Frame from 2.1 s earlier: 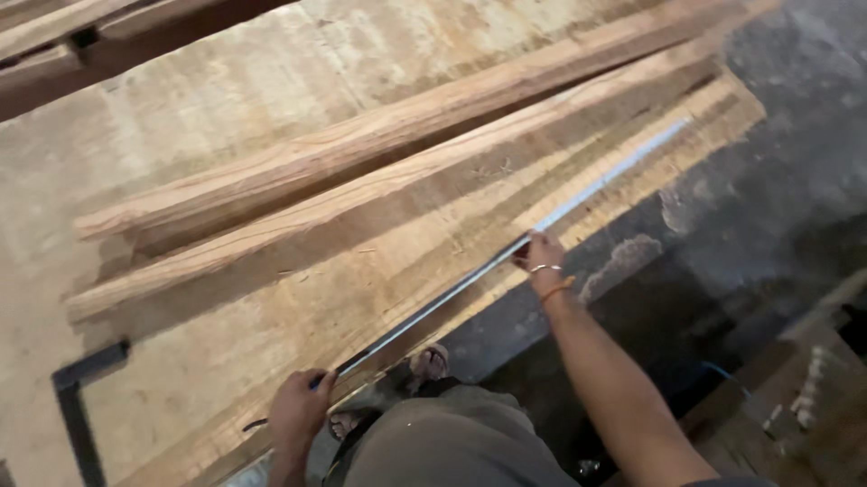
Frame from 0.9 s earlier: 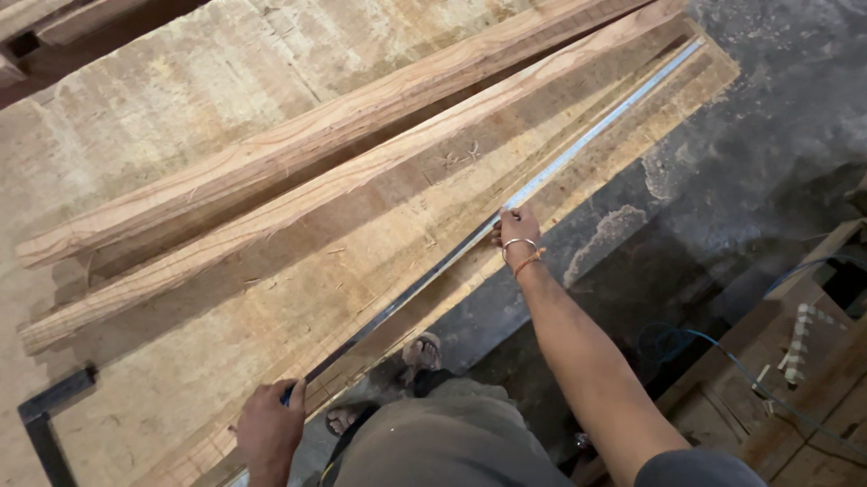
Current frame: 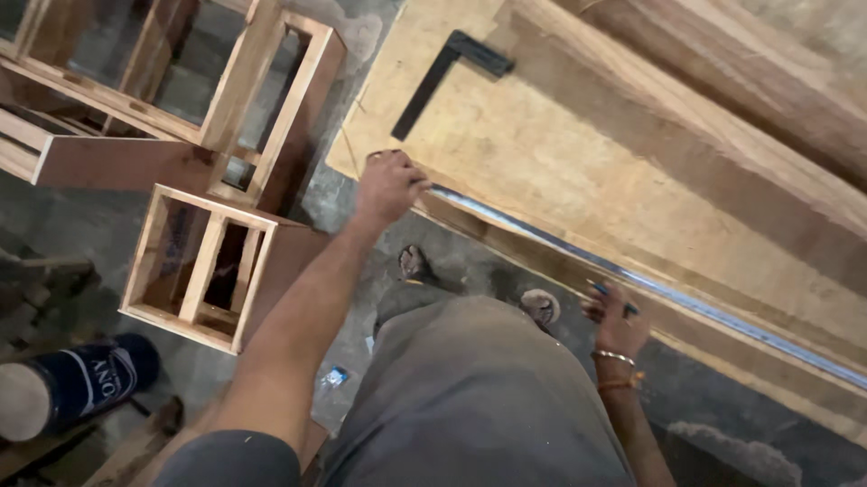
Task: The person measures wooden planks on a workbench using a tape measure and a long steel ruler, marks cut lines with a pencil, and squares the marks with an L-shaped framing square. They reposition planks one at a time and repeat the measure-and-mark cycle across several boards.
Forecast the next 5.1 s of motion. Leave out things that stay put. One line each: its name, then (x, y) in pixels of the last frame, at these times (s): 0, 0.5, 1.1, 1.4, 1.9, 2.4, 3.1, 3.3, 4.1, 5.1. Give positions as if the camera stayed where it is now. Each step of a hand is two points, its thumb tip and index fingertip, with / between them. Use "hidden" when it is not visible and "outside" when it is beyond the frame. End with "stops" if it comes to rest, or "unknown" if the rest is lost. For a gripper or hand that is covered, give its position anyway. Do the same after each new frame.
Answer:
white tape measure with steel blade: (409, 181) (303, 120) (290, 95) (287, 96) (283, 96) (277, 94) (273, 93) (272, 92) (285, 104) (333, 155)
blue pencil: (612, 299) (474, 260) (459, 205) (461, 207) (462, 207) (465, 209) (469, 211) (467, 207) (463, 220) (505, 273)
left hand: (430, 184)/(424, 180) (392, 171)/(391, 164) (389, 171)/(387, 166) (389, 171)/(387, 165) (389, 171)/(387, 164) (389, 170)/(387, 164) (390, 170)/(387, 166) (390, 170)/(386, 166) (393, 170)/(391, 165) (413, 216)/(413, 216)
right hand: (615, 287)/(604, 285) (455, 252)/(457, 254) (444, 197)/(447, 195) (445, 199)/(448, 195) (447, 198)/(447, 195) (453, 199)/(451, 196) (455, 201)/(451, 199) (454, 198)/(452, 196) (442, 209)/(442, 218) (499, 260)/(494, 259)

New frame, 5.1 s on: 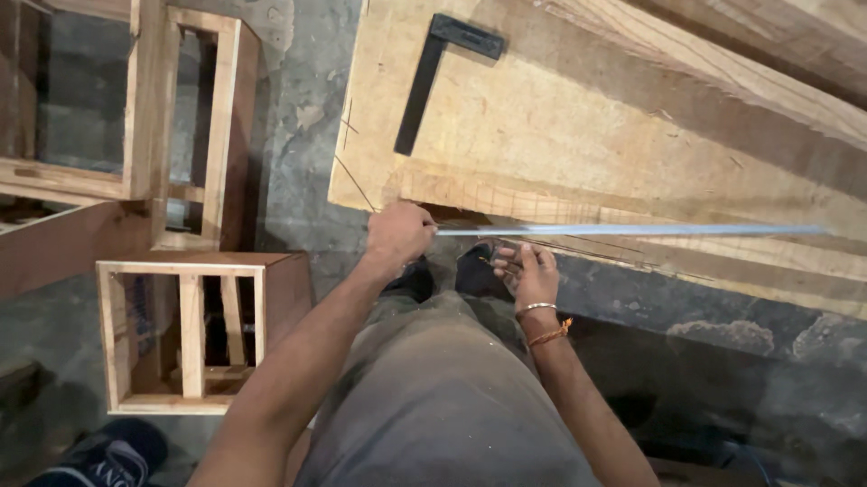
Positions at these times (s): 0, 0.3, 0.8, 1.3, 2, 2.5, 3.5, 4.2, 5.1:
white tape measure with steel blade: (417, 227) (392, 231) (413, 253) (501, 149) (594, 146) stops
blue pencil: (536, 257) (518, 268) (461, 218) (546, 138) (551, 115) (554, 100) (482, 121) (483, 119) (454, 126)
black L-shaped try square: (433, 61) (433, 61) (433, 61) (433, 61) (429, 61) (491, 108) (462, 160) stops
left hand: (434, 229)/(431, 227) (420, 229)/(415, 226) (443, 203)/(443, 215) (463, 204)/(465, 214) (469, 195)/(466, 193) (472, 201)/(471, 201) (446, 191)/(442, 194) (446, 181)/(442, 182) (449, 181)/(447, 184)
right hand: (527, 246)/(521, 246) (504, 250)/(496, 252) (439, 269)/(444, 226) (525, 159)/(530, 128) (459, 54)/(468, 26) (535, 125)/(536, 97) (477, 142)/(471, 130) (474, 140)/(467, 128) (443, 136)/(447, 135)

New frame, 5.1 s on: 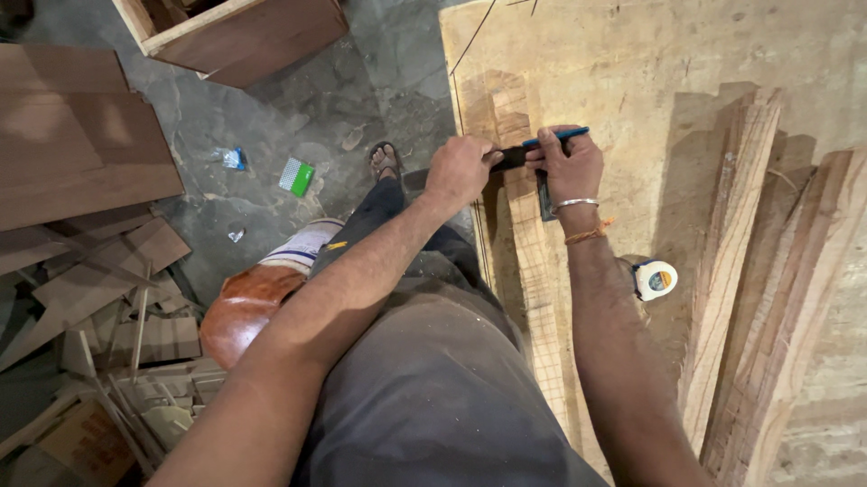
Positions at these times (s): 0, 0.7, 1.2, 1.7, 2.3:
blue pencil: (557, 137) (584, 154) (574, 142) (542, 137) (561, 137)
right hand: (543, 129)/(545, 134) (580, 143)/(577, 140) (562, 135)/(567, 135) (529, 135)/(538, 135) (550, 133)/(556, 136)

